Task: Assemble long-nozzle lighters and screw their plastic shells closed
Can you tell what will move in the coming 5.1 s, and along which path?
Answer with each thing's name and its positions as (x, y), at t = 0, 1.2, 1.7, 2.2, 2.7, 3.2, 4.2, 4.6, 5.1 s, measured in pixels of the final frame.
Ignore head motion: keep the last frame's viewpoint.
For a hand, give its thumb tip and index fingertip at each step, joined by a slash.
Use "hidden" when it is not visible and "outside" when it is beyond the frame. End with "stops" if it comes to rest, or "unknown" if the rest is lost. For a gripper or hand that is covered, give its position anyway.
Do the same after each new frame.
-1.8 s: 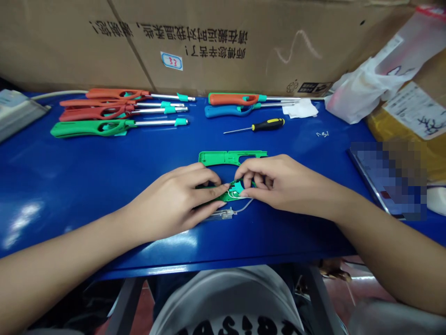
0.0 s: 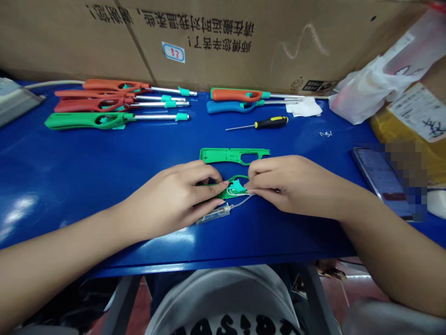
open green lighter body with nozzle: (226, 191) (232, 185) stops
left hand: (221, 201)/(230, 188) (216, 196)/(240, 186) (214, 197)/(239, 187) (216, 197)/(240, 186) (216, 198)/(239, 186) (216, 197)/(238, 187) (217, 197)/(240, 186) (217, 196)/(241, 186) (215, 196)/(231, 182)
right hand: (254, 186)/(259, 201) (277, 192)/(281, 191) (273, 185)/(275, 193) (276, 182)/(284, 194) (263, 186)/(265, 192) (260, 184)/(269, 195) (267, 180)/(268, 195) (260, 183)/(263, 188) (265, 189)/(271, 190)

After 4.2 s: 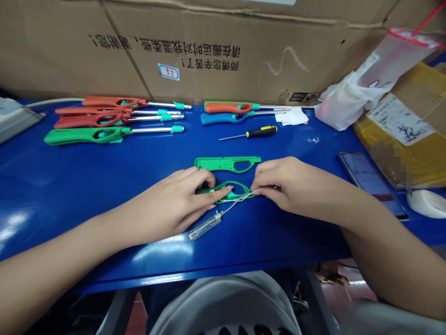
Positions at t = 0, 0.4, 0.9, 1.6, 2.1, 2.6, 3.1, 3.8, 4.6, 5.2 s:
left hand: (211, 205)/(233, 193) (211, 204)/(234, 193) (209, 204)/(225, 190) (212, 201)/(226, 192) (218, 201)/(219, 201) (218, 204)/(221, 201) (219, 201)/(222, 203) (221, 201)/(225, 201) (222, 203)/(225, 201) (222, 200)/(221, 200)
right hand: (258, 187)/(260, 201) (252, 190)/(255, 194) (256, 196)/(263, 196) (256, 195)/(258, 196) (246, 198)/(249, 204) (244, 202)/(241, 206) (244, 197)/(242, 203) (241, 200)/(244, 208) (239, 201)/(239, 206) (238, 201)/(236, 205)

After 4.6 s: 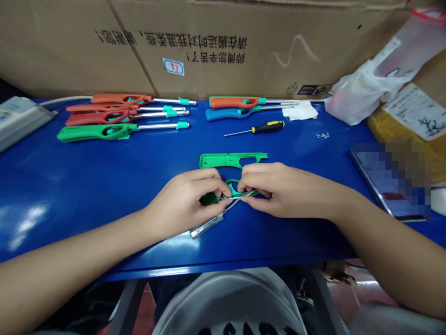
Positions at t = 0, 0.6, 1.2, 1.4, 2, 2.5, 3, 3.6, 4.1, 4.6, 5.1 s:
clear gas tank with tube: (207, 225) (207, 225) (207, 225) (207, 225) (207, 225) (207, 225) (207, 225) (207, 225) (220, 212) (218, 206) (215, 185)
left hand: (228, 199)/(231, 197) (228, 196)/(227, 196) (226, 195)/(224, 197) (226, 196)/(226, 199) (227, 194)/(228, 195) (215, 192)/(218, 194) (212, 186)/(214, 185) (217, 188)/(216, 185) (225, 222)/(216, 205) (220, 207)/(217, 205) (214, 191)/(217, 184)
right hand: (245, 198)/(245, 202) (244, 198)/(242, 201) (242, 194)/(242, 200) (242, 193)/(244, 201) (247, 192)/(244, 201) (258, 187)/(248, 189) (256, 187)/(258, 192) (260, 187)/(266, 193) (267, 184)/(261, 186) (264, 185)/(264, 191) (262, 184)/(266, 192)

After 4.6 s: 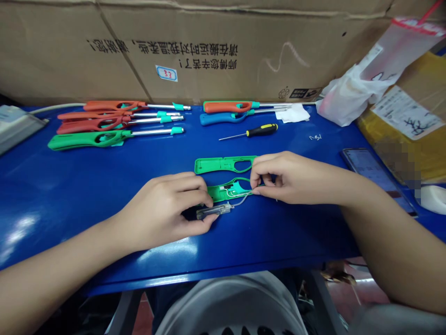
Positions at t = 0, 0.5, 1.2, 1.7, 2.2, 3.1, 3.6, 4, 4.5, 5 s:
clear gas tank with tube: (213, 211) (210, 190) (210, 191) (211, 195) (210, 192) (208, 195) (208, 195) (206, 197) (211, 198) (212, 197)
left hand: (216, 213)/(212, 210) (209, 197)/(212, 189) (206, 199)/(221, 198) (208, 200)/(219, 194) (210, 196)/(220, 192) (209, 196)/(218, 194) (214, 198)/(220, 192) (214, 200)/(219, 195) (211, 202)/(218, 197) (210, 203)/(217, 197)
right hand: (259, 188)/(258, 195) (257, 188)/(261, 195) (229, 198)/(227, 200) (231, 200)/(227, 192) (245, 180)/(243, 178) (231, 189)/(230, 185) (236, 190)/(231, 188) (235, 189)/(232, 188) (231, 186)/(229, 190) (236, 185)/(233, 188)

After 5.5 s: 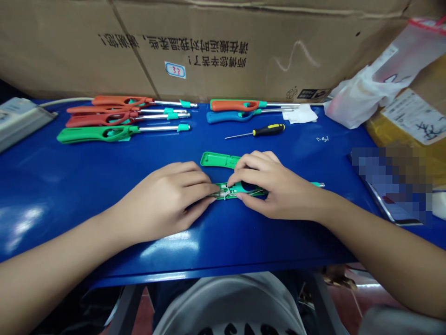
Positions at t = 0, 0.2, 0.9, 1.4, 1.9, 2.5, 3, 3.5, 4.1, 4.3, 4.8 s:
clear gas tank with tube: (217, 195) (217, 195) (229, 208) (230, 208) (230, 210) (230, 209) (212, 198) (210, 195) (213, 193) (213, 195) (219, 192)
left hand: (215, 200)/(222, 194) (215, 199)/(221, 194) (214, 214)/(227, 206) (217, 213)/(227, 205) (216, 214)/(229, 207) (214, 215)/(226, 207) (218, 203)/(224, 197) (218, 198)/(223, 197) stops
right hand: (240, 192)/(230, 190) (238, 189)/(230, 186) (235, 189)/(233, 187) (235, 189)/(232, 188) (233, 191)/(232, 189) (234, 187)/(230, 192) (236, 187)/(229, 187) (237, 186)/(230, 188) (237, 189)/(228, 188) (240, 188)/(229, 188) (241, 189)/(240, 197)

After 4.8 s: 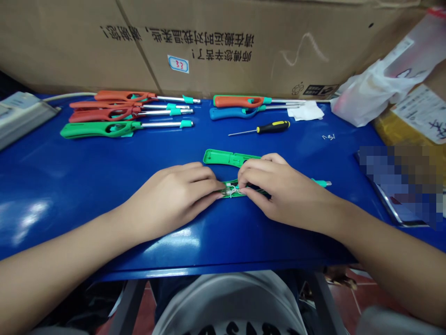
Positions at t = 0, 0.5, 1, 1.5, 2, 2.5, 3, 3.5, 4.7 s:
left hand: (221, 196)/(224, 192) (222, 196)/(225, 191) (222, 196)/(229, 188) (223, 197)/(232, 187) (219, 197)/(236, 189) (220, 198)/(235, 190) (219, 197)/(236, 189) (220, 203)/(245, 198) (219, 203)/(238, 195)
right hand: (245, 186)/(243, 195) (246, 185)/(244, 193) (240, 188)/(239, 193) (240, 189)/(239, 192) (247, 187)/(248, 195) (248, 189)/(253, 195) (255, 181)/(252, 178) (264, 189)/(266, 197) (256, 184)/(261, 192)

